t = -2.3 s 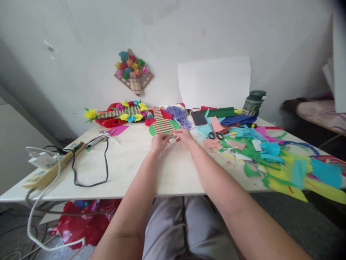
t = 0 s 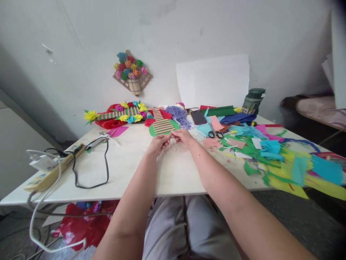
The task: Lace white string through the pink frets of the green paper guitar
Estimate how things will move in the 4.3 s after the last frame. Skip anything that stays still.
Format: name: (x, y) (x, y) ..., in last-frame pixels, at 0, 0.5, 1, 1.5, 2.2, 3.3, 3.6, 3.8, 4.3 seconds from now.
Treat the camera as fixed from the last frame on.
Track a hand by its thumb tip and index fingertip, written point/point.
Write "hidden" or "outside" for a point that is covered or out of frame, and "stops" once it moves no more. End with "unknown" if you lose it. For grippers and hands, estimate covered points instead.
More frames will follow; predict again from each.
right hand: (171, 131)/(171, 134) (169, 131)/(174, 136) (171, 132)/(170, 134) (170, 132)/(170, 133) (169, 132)/(169, 134) (173, 127)/(170, 131) (171, 131)/(170, 134) (171, 131)/(171, 134) (181, 123)/(182, 127)

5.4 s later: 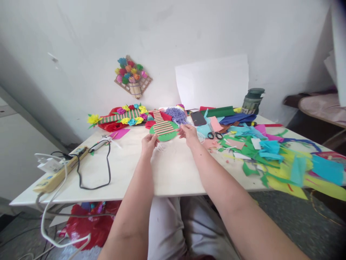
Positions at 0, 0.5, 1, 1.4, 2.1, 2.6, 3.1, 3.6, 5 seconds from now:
left hand: (157, 133)/(157, 138) (164, 133)/(169, 137) (169, 139)/(169, 144) (168, 139)/(167, 144) (163, 137)/(162, 141) (169, 140)/(167, 137) (164, 139)/(166, 141) (167, 142)/(164, 146) (168, 145)/(169, 147)
right hand: (180, 123)/(181, 126) (170, 130)/(170, 133) (168, 134)/(170, 138) (172, 131)/(173, 134) (182, 126)/(182, 129) (176, 126)/(176, 129) (173, 129)/(173, 131) stops

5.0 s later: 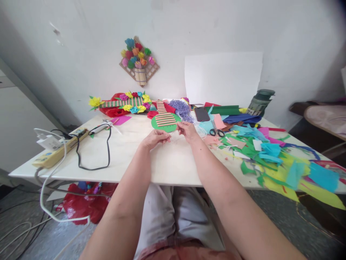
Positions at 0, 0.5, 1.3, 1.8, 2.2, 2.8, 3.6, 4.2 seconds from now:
white string: (173, 136) (173, 136) (168, 133) (170, 135) (166, 134) (165, 128) (177, 128) (180, 124)
left hand: (169, 136)/(170, 139) (170, 136)/(170, 139) (157, 124)/(157, 129) (161, 137)/(157, 137) (143, 118)/(141, 121) (118, 105)/(119, 108) (164, 127)/(163, 121) (179, 127)/(178, 124)
right hand: (177, 122)/(177, 125) (177, 122)/(177, 125) (189, 118)/(188, 119) (187, 121)/(186, 122) (190, 119)/(188, 120) (184, 122)/(184, 122) (195, 114)/(194, 117) (197, 113)/(197, 115)

